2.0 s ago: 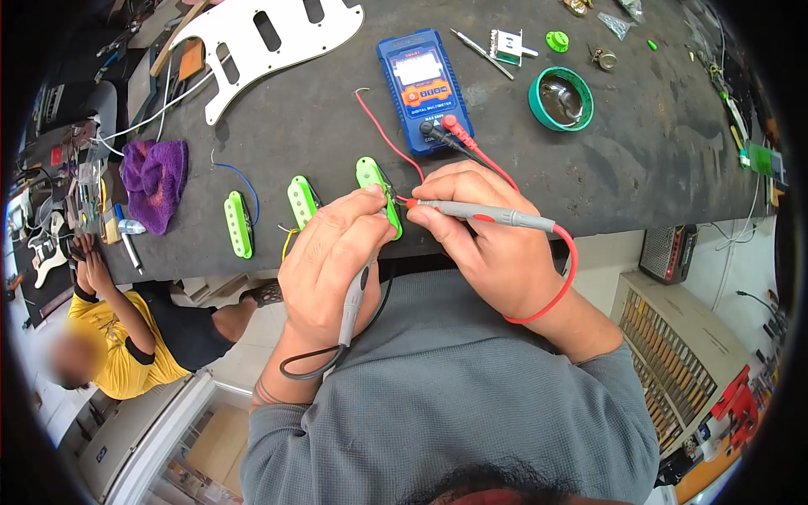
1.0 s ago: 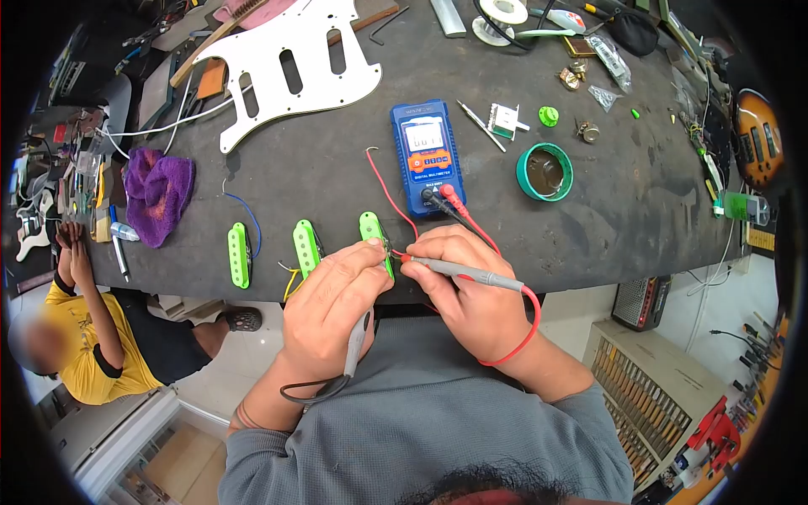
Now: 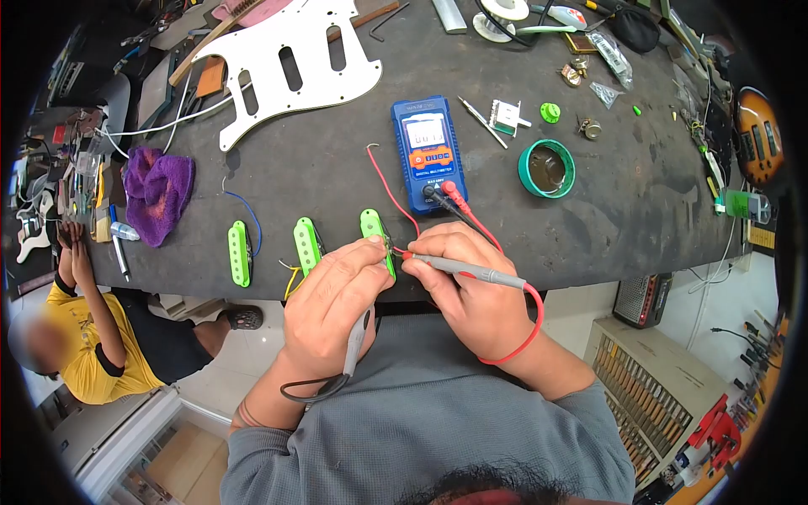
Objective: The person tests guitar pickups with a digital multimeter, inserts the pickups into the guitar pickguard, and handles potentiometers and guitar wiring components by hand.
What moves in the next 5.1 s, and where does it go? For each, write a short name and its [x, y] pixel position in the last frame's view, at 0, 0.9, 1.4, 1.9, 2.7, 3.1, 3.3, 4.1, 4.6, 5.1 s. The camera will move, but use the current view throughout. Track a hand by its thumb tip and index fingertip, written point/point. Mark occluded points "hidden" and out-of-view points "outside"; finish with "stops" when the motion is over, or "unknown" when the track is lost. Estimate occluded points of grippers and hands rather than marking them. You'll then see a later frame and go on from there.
grey test probe with red lead: [466, 269] hidden hidden [473, 312] [391, 321] stops
grey test probe with black lead: [357, 335] [356, 334] [357, 335] [248, 307] [278, 315] stops
green pickup with red wire: [376, 239] [375, 240] [375, 239] [361, 228] stops
left hand: [387, 275]/[383, 267] [387, 276]/[381, 267] [385, 275]/[381, 267] [294, 277]/[269, 273] [315, 274]/[294, 270] [318, 276]/[297, 272] stops

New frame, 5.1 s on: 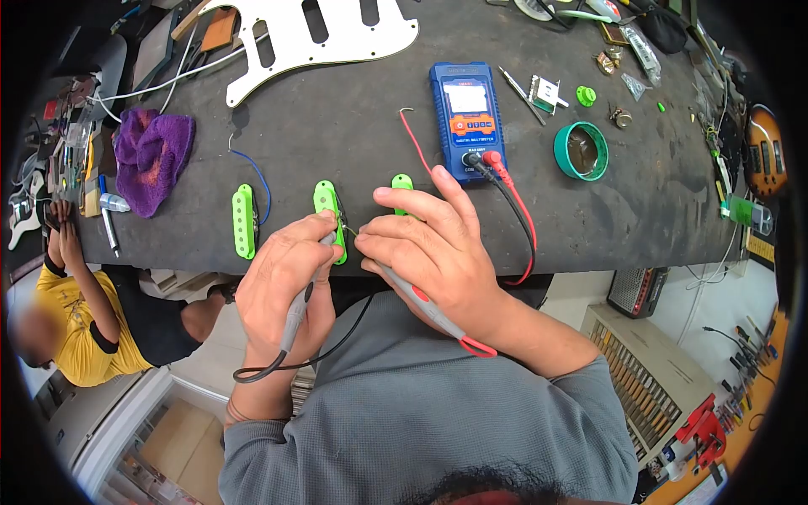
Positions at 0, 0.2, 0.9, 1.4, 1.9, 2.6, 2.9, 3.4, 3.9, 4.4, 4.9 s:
grey test probe with red lead: [418, 297] [417, 297] [439, 307] [497, 298] [492, 299] stops
grey test probe with black lead: [300, 298] [300, 298] [296, 296] [370, 295] [372, 287] [377, 299] [379, 299] [374, 297] [382, 298] stops
green pickup with red wire: [403, 192] [403, 192] [403, 192] [416, 216] stops
left hand: [336, 245]/[324, 247] [336, 245]/[324, 246] [334, 249]/[318, 244] [417, 251]/[408, 245] [417, 246]/[416, 238] [418, 248]/[419, 242] [419, 246]/[420, 242] [413, 248]/[417, 242] [422, 246]/[417, 243] stops
right hand: [372, 267]/[361, 246] [371, 268]/[363, 246] [382, 277]/[378, 253] [439, 268]/[452, 242] [441, 271]/[454, 240] [442, 270]/[453, 240] [439, 269]/[452, 238] [439, 260]/[451, 238] stops

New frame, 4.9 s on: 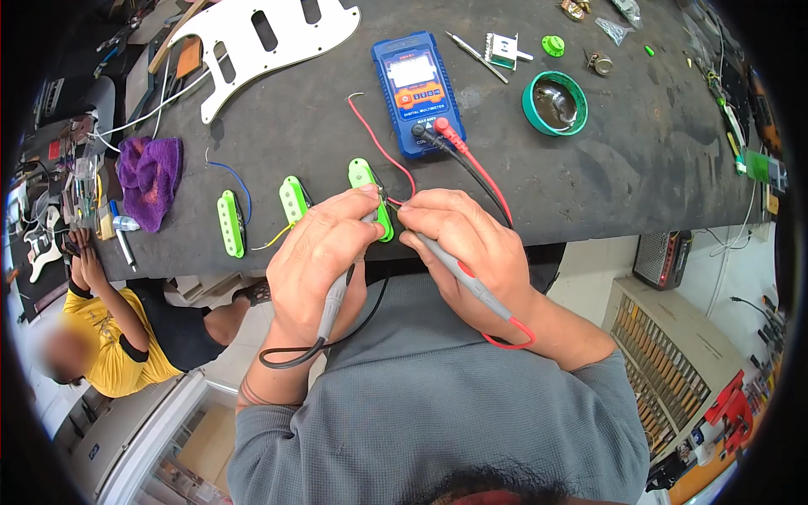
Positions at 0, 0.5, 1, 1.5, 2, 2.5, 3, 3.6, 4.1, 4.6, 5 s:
grey test probe with red lead: [462, 273] [462, 272] [462, 271] [461, 278] [381, 275] [384, 274] [385, 272] [381, 272] [380, 277] stops
grey test probe with black lead: [340, 283] [339, 283] [341, 283] [236, 281] [263, 288] [264, 289] [258, 288] [263, 289] [267, 287] stops
green pickup with red wire: [370, 198] [370, 199] [370, 199] [354, 173] stops
left hand: [379, 225]/[366, 223] [379, 225]/[366, 223] [378, 226]/[368, 225] [278, 237]/[249, 241] [302, 235]/[281, 237] [303, 235]/[284, 235] [301, 235]/[276, 237] [303, 234]/[282, 236] stops
right hand: [406, 240]/[408, 219] [406, 241]/[408, 219] [407, 240]/[408, 217] [395, 254]/[396, 222] [333, 254]/[327, 227] [334, 254]/[329, 227] [339, 250]/[323, 228] [333, 254]/[328, 228] stops

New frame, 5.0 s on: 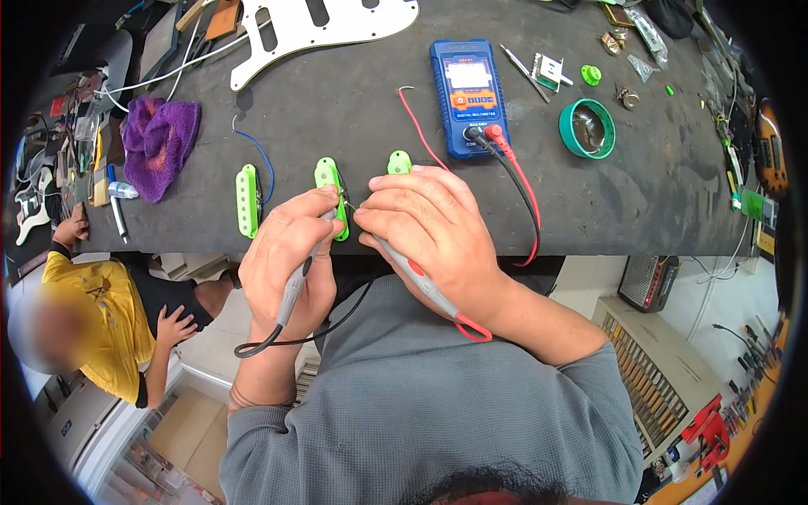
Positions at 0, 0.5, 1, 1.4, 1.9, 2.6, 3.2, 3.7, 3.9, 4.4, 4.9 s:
grey test probe with red lead: [413, 273] [412, 274] [413, 274] [413, 274] [387, 315] [296, 296] stops
grey test probe with black lead: [299, 275] [302, 276] [303, 276] [307, 277] [189, 266] [208, 266] [212, 268] stops
left hand: [339, 221]/[327, 218] [337, 219]/[325, 220] [341, 220]/[329, 217] [341, 222]/[331, 221] [228, 229]/[203, 229] [242, 220]/[226, 226] stops
right hand: [369, 244]/[369, 220] [370, 245]/[371, 221] [370, 246]/[369, 220] [368, 246]/[367, 221] [330, 273]/[314, 252] [270, 259]/[259, 234] [274, 256]/[263, 229] [274, 255]/[262, 226] [275, 255]/[261, 225] [275, 254]/[262, 225] [278, 260]/[264, 225]

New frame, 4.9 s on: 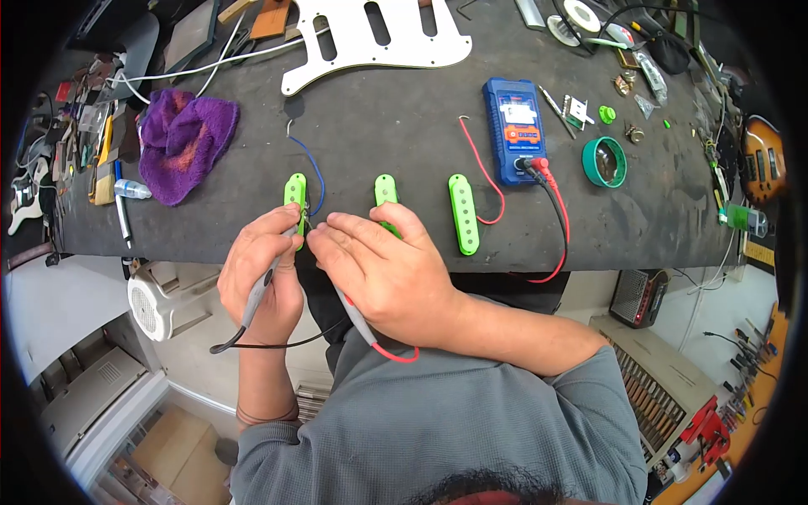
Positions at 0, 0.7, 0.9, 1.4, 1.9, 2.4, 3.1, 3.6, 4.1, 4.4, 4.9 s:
blue digital multimeter: [516, 130] [516, 130] [516, 130] [516, 130] [516, 130] [516, 130] [517, 125] [595, 180] [762, 154] [700, 99] [690, 104]
grey test probe with red lead: [352, 311] [350, 314] [349, 314] [360, 329] [438, 335] [643, 310] [552, 206] [627, 279] hidden [718, 110] [701, 119]
grey test probe with black lead: [263, 284] [263, 282] [263, 281] [252, 320] [392, 347] [636, 326] [527, 177] [599, 257] hidden hidden hidden
right hand: [333, 273]/[321, 237] [336, 269]/[323, 236] [336, 268]/[323, 238] [332, 277]/[317, 250] [385, 380]/[369, 338] [638, 320]/[622, 304] [519, 180]/[558, 161] [591, 239]/[622, 230] unknown

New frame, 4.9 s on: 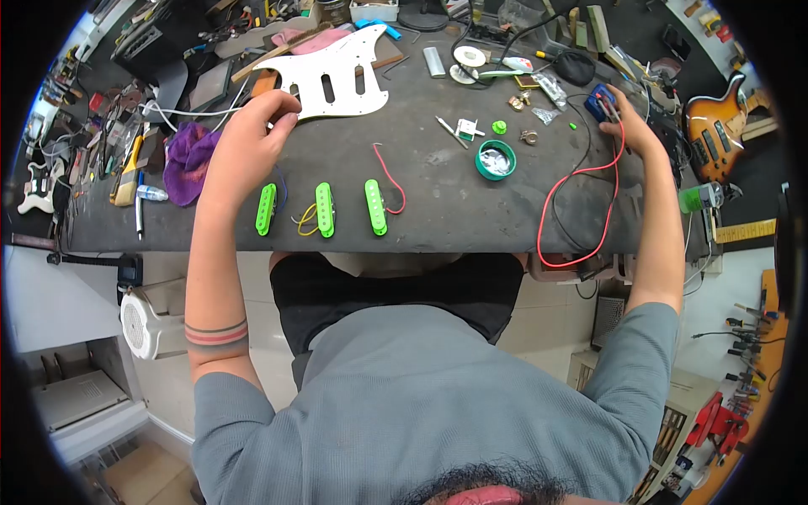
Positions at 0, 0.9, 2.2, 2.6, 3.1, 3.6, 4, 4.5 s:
white guitar pickguard: [328, 80] [322, 82] [319, 68] [323, 211] [359, 184] [527, 186] [522, 216] [533, 220]
green pickup with red wire: [375, 207] [375, 207] [375, 207] [375, 207] [375, 207] [375, 207] [377, 203] [385, 194]
left hand: [292, 118]/[292, 110] [252, 239]/[249, 235] [212, 213]/[209, 185] [264, 255]/[245, 210] [279, 206]/[256, 203] [338, 165]/[326, 156] [385, 201]/[364, 200] [395, 202]/[379, 184]
right hand: [603, 127]/[605, 82] [376, 108]/[384, 101] [386, 52]/[374, 62] [387, 209]/[378, 218] [464, 241]/[430, 177] [597, 242]/[571, 215] [599, 260]/[584, 228] [608, 259]/[593, 231]

